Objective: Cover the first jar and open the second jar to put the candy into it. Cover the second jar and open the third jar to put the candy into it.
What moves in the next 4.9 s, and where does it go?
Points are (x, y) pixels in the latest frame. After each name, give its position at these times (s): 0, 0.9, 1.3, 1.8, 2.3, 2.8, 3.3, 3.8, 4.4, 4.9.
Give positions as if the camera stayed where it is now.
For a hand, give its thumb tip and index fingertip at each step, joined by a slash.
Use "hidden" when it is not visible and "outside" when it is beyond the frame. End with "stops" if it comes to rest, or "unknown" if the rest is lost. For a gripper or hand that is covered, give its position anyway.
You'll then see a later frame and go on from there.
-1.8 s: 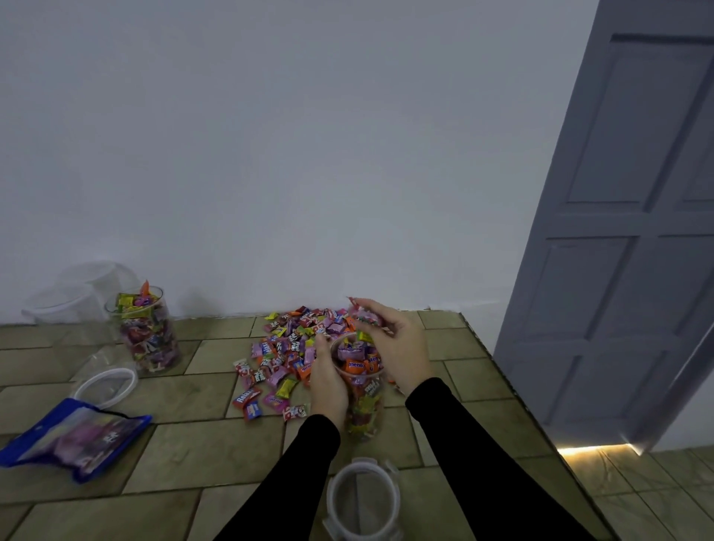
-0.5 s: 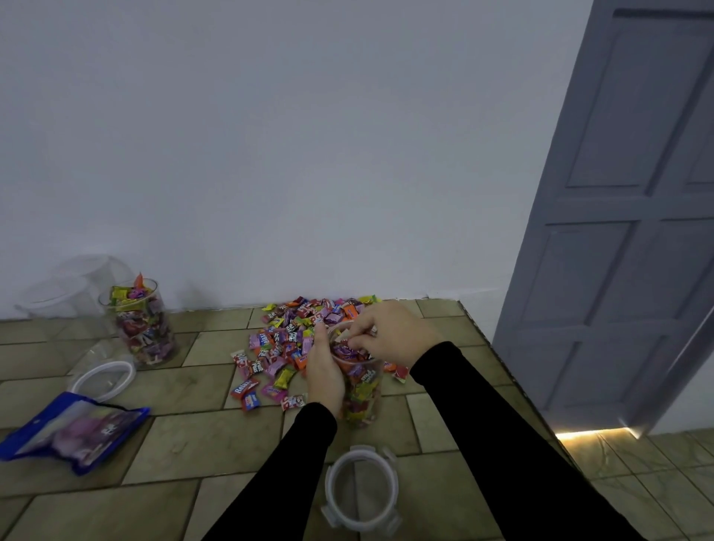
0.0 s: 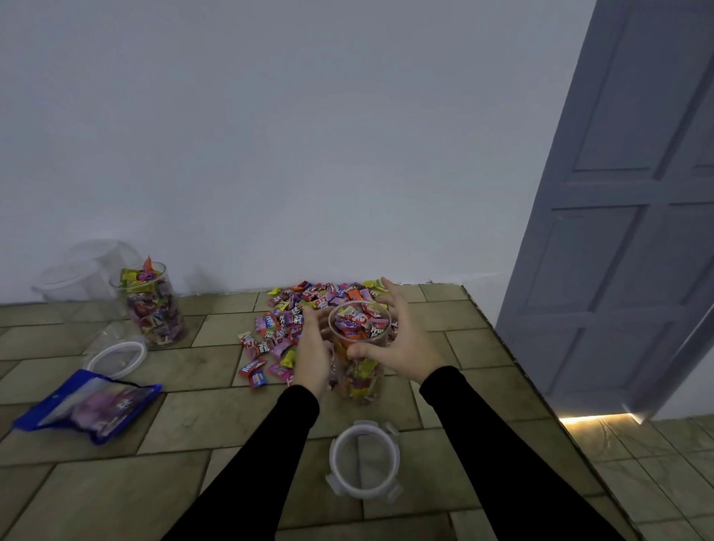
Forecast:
clear jar full of candy: (360, 351) (351, 351) (290, 305) (218, 281) (194, 274) (183, 271) stops
round white clip lid: (365, 461) (332, 438) (248, 379) (192, 344) (207, 333) (219, 336) (208, 338) stops
clear plastic jar: (87, 306) (87, 306) (87, 306) (87, 306) (87, 306) (87, 306) (87, 306) (78, 310) (50, 285) (184, 287)
round white clip lid: (66, 276) (66, 276) (66, 276) (66, 276) (66, 276) (66, 276) (66, 276) (58, 276) (32, 248) (175, 236)
left hand: (312, 304)/(343, 310) (315, 408)/(312, 408) (221, 373)/(226, 362) (159, 344)/(166, 338) (193, 310)/(198, 306) (206, 315)/(212, 313) (162, 316)/(163, 315) (91, 311)/(38, 306) (60, 289)/(2, 265) (175, 284)/(147, 249)
right hand: (344, 350)/(378, 279) (322, 352)/(355, 305) (259, 304)/(293, 264) (183, 277)/(216, 251) (160, 269)/(191, 253) (163, 273)/(178, 250) (154, 241)/(153, 222) (60, 272)/(72, 260) (34, 248)/(44, 241) (176, 233)/(184, 236)

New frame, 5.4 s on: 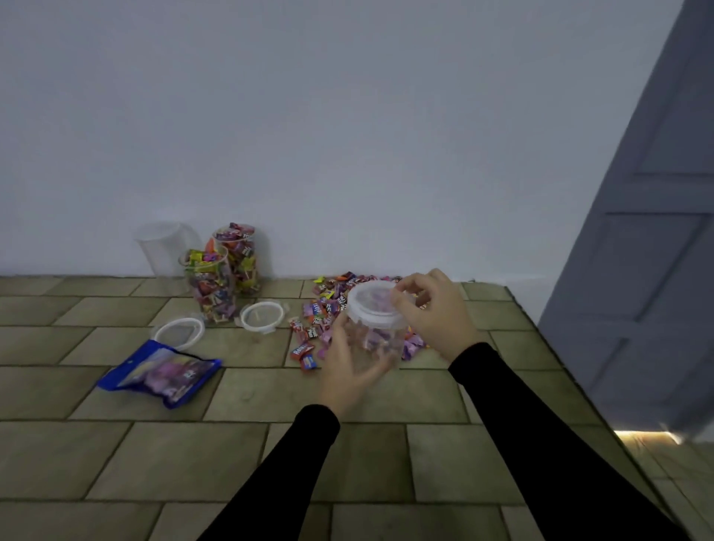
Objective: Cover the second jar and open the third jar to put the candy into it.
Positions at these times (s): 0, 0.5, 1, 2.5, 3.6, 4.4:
clear plastic jar: (374, 331) (381, 353) (365, 349) (361, 357) (353, 365) (356, 352)
round white clip lid: (377, 301) (382, 322) (362, 321) (354, 332) (348, 331) (364, 285)
left hand: (395, 353)/(357, 313) (408, 376)/(375, 337) (400, 367)/(342, 329) (390, 373)/(345, 325) (382, 375)/(354, 358) (385, 375)/(349, 334)
right hand: (392, 294)/(395, 294) (399, 303)/(409, 308) (380, 307)/(398, 338) (320, 303)/(329, 316) (334, 339)/(346, 338) (377, 279)/(375, 269)

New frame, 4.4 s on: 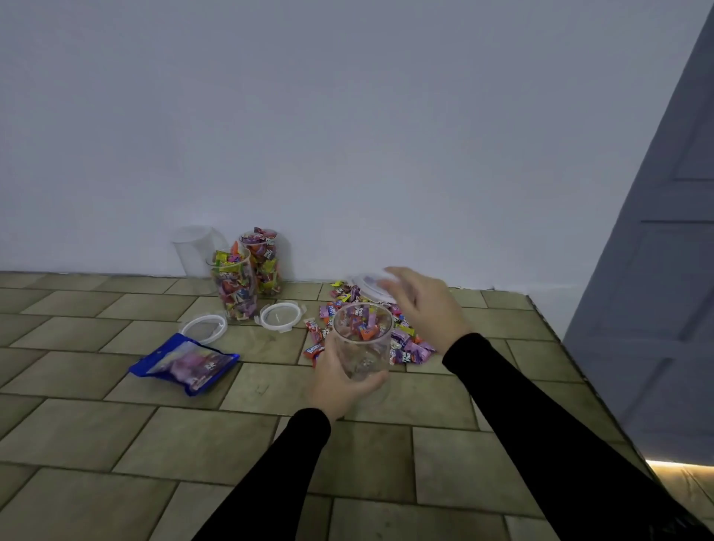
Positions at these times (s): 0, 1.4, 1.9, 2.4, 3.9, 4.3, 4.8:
clear plastic jar: (363, 351) (379, 374) stops
round white clip lid: (375, 288) (429, 399) (417, 388) stops
handful of wrapped candies: hidden hidden hidden (345, 323) (352, 294) (351, 264) (355, 282)
handful of wrapped candies: hidden hidden hidden (410, 322) (424, 285) (431, 265) (434, 274)
left hand: (389, 375)/(356, 333) (380, 413)/(373, 350) (384, 379)/(354, 338) (370, 343)/(361, 318) (357, 294)/(353, 289) (356, 264)/(360, 253) (359, 279)/(366, 263)
right hand: (380, 279)/(381, 270) (446, 364)/(446, 362) (392, 359)/(395, 335) (385, 339)/(386, 318) (420, 280)/(420, 275) (428, 260)/(427, 253) (432, 267)/(434, 258)

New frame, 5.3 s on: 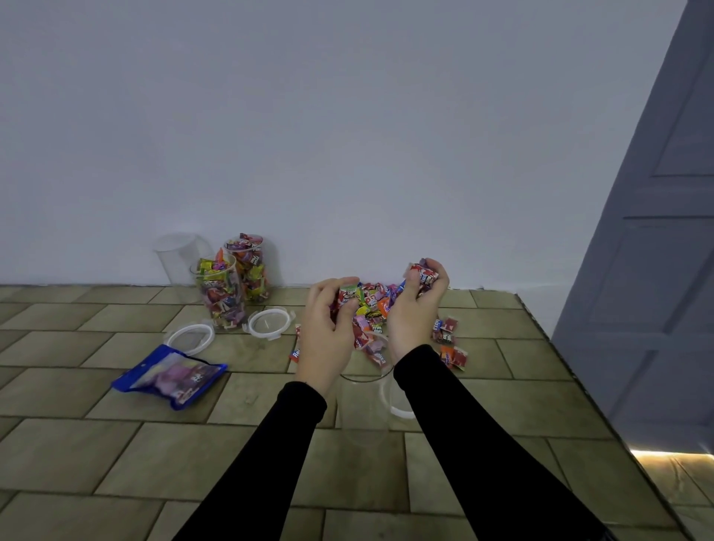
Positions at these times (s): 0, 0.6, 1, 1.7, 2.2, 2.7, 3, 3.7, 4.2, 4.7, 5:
handful of wrapped candies: (346, 298) (348, 294) (357, 300) (362, 403) (362, 403) hidden hidden hidden hidden hidden hidden
handful of wrapped candies: (419, 278) (419, 274) (419, 273) (404, 268) (382, 280) (378, 277) (373, 275) (365, 297) hidden hidden hidden
left hand: (349, 298)/(359, 280) (364, 290)/(368, 285) (368, 302)/(371, 290) (320, 310)/(372, 325) (335, 325)/(368, 326) (335, 327)/(369, 326) (337, 326)/(370, 326) (333, 325)/(366, 327) (346, 308)/(358, 316) (409, 337)/(401, 317) (417, 341)/(415, 325)
right hand: (417, 270)/(422, 260) (418, 267)/(422, 259) (418, 266)/(421, 259) (401, 259)/(403, 250) (377, 271)/(377, 257) (364, 277)/(368, 263) (365, 275)/(363, 271) (362, 303)/(357, 288) (424, 304)/(420, 301) (410, 342)/(422, 323) (408, 335)/(416, 314)

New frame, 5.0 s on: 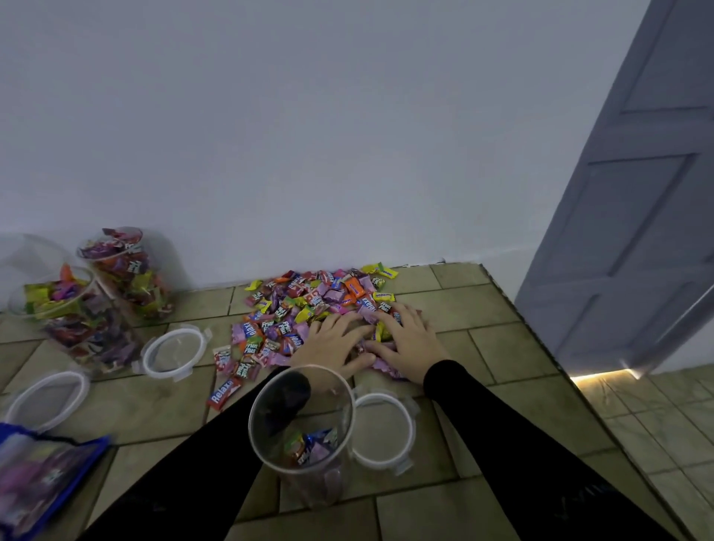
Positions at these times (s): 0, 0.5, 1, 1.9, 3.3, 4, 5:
clear plastic jar: (307, 437) (307, 437) (307, 437) (307, 437) (307, 437) (307, 437) (300, 413)
handful of wrapped candies: (338, 331) (344, 326) (339, 329) (283, 284) (259, 350) (266, 372) hidden
handful of wrapped candies: (388, 348) (385, 336) (382, 329) (360, 270) (335, 283) (336, 286) (280, 320)
left hand: (379, 356)/(373, 324) (380, 345)/(376, 314) (367, 341)/(359, 335) (309, 265)/(306, 280) (253, 303)/(286, 334) (259, 326)/(293, 329) (234, 355)/(307, 357)
right hand: (366, 341)/(372, 309) (375, 323)/(384, 314) (375, 306)/(378, 301) (369, 242)/(374, 287) (347, 255)/(324, 290) (349, 254)/(327, 290) (280, 278)/(279, 300)

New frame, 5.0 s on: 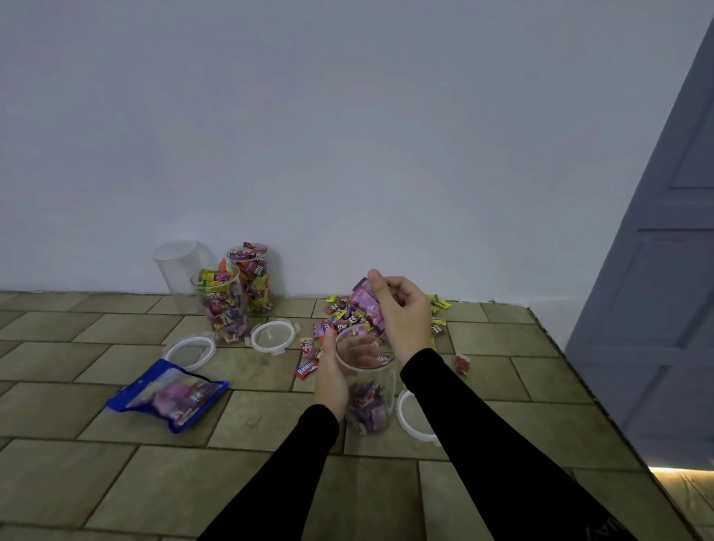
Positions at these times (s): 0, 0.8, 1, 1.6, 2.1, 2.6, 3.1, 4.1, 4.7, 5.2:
left hand: (330, 327)/(376, 344) (332, 327)/(377, 343) (331, 327)/(377, 344) (331, 326)/(377, 344) (329, 325)/(377, 345) (329, 327)/(376, 346) (326, 325)/(374, 344) (384, 350)/(375, 319) (390, 338)/(384, 321) (386, 330)/(382, 327)
right hand: (374, 272)/(370, 289) (379, 271)/(374, 310) (379, 270)/(368, 309) (366, 277)/(362, 316) (369, 316)/(357, 289) (358, 306)/(347, 285) (353, 307)/(343, 290) (410, 348)/(426, 329) (394, 331)/(399, 327) (395, 331)/(396, 321)

